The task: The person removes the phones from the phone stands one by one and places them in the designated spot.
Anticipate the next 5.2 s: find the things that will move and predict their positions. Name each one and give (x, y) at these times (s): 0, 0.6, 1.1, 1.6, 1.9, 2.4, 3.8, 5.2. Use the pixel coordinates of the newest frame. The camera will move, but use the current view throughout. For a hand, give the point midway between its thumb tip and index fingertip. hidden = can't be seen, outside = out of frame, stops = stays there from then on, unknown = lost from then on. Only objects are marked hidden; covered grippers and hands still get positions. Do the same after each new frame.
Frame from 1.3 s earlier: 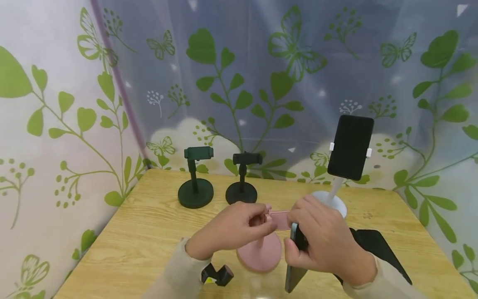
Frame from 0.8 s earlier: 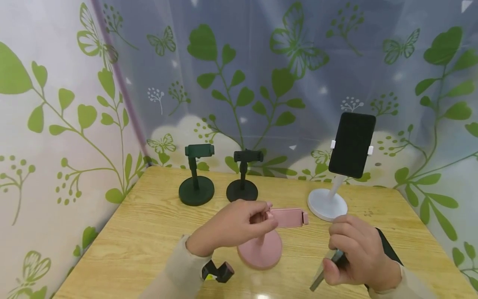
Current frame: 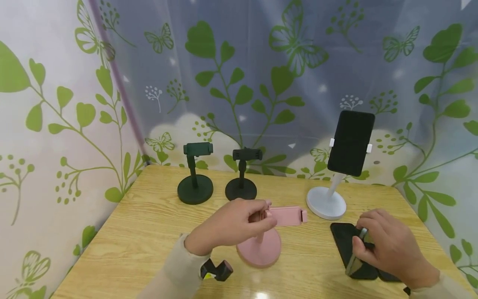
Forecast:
black phone with silver-green edge: (357, 252) (334, 253) (322, 249) (323, 252) (324, 252) (325, 253) stops
right hand: (352, 227) (322, 226) (304, 221) (302, 223) (302, 225) (304, 227) (307, 199) (298, 196)

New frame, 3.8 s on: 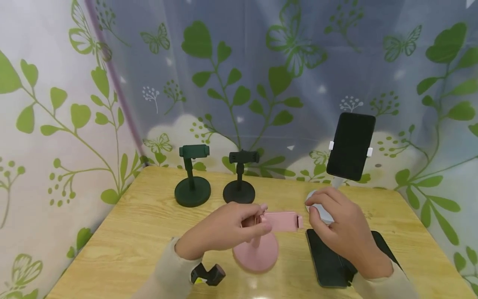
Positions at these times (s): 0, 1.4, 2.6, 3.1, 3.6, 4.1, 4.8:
pink phone stand: (257, 239) (258, 237) (280, 205) (277, 188) stops
left hand: (265, 224) (264, 222) (278, 176) (283, 167) (280, 162) (272, 179) (252, 181)
right hand: (304, 204) (294, 201) (341, 193) (339, 194) (330, 194) (324, 193) (304, 184)

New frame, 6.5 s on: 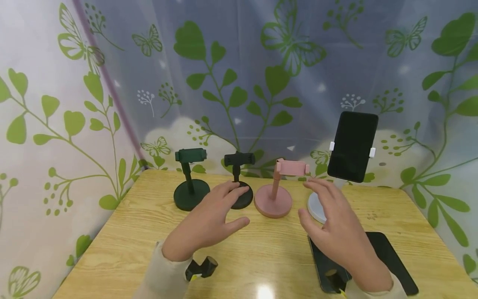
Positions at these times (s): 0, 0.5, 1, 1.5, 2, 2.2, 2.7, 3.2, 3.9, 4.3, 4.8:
large all-black phone: (353, 146) (353, 146) (353, 146) (353, 146) (352, 146) (351, 146) (367, 143) (383, 152) (301, 211) (285, 218) (276, 213)
white phone stand: (337, 186) (337, 186) (337, 186) (337, 186) (336, 187) (336, 187) (344, 186) (346, 199) (282, 243) (271, 247) (269, 251)
left hand: (248, 201) (249, 202) (250, 208) (253, 209) (252, 209) (253, 208) (252, 208) (254, 209) (248, 197) (248, 203) (254, 215)
right hand: (297, 194) (295, 195) (351, 167) (370, 144) (359, 151) (358, 154) (373, 150) (383, 161) (313, 201) (299, 207) (289, 205)

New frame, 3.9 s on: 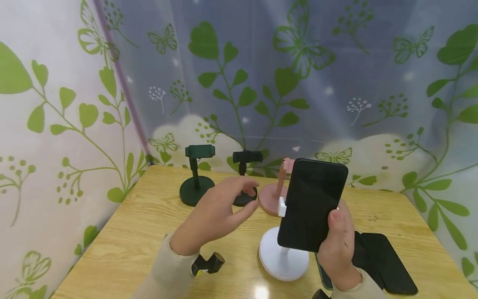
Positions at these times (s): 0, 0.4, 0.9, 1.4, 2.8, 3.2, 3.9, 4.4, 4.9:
large all-black phone: (311, 205) (296, 211) (286, 207) (288, 207) (285, 205) (286, 205) (285, 205) (284, 204) (287, 207)
white phone stand: (290, 238) (278, 240) (275, 244) stops
left hand: (257, 193) (258, 198) (263, 209) (261, 211) (257, 211) (256, 210) (258, 212) (259, 210) (263, 212)
right hand: (321, 197) (307, 203) (298, 201) (306, 208) (302, 212) (302, 209) (299, 203) (299, 201) (288, 168)

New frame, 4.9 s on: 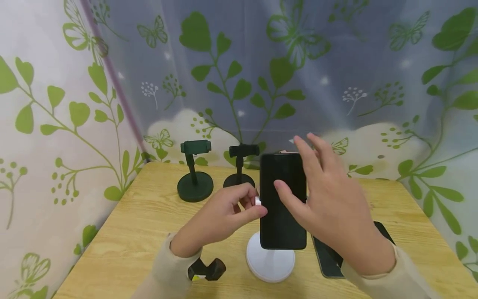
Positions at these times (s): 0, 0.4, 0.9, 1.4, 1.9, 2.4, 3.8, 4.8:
left hand: (260, 206) (263, 210) (268, 213) (267, 211) (266, 216) (262, 219) (269, 204) (274, 206)
right hand: (284, 162) (265, 167) (268, 177) stops

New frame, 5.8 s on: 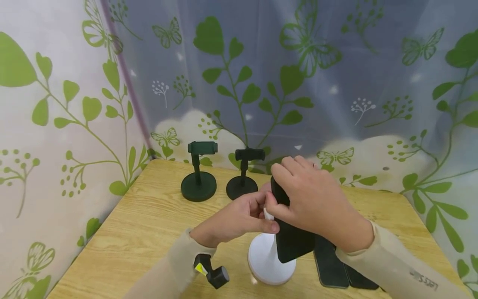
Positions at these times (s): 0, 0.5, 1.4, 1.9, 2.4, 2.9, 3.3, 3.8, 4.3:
large all-black phone: (293, 216) (293, 220) (297, 222) (301, 223) (299, 224) (316, 238) (355, 242) (327, 251) (304, 248)
white phone stand: (274, 242) (274, 245) (278, 246) (280, 245) (280, 245) (284, 244) (282, 243) (266, 235) (264, 235)
left hand: (278, 214) (280, 210) (275, 213) (278, 214) (277, 214) (283, 215) (282, 217) (258, 204) (256, 203)
right hand: (278, 187) (280, 189) (282, 189) (285, 189) (281, 186) (316, 209) (361, 215) (325, 215) (291, 217)

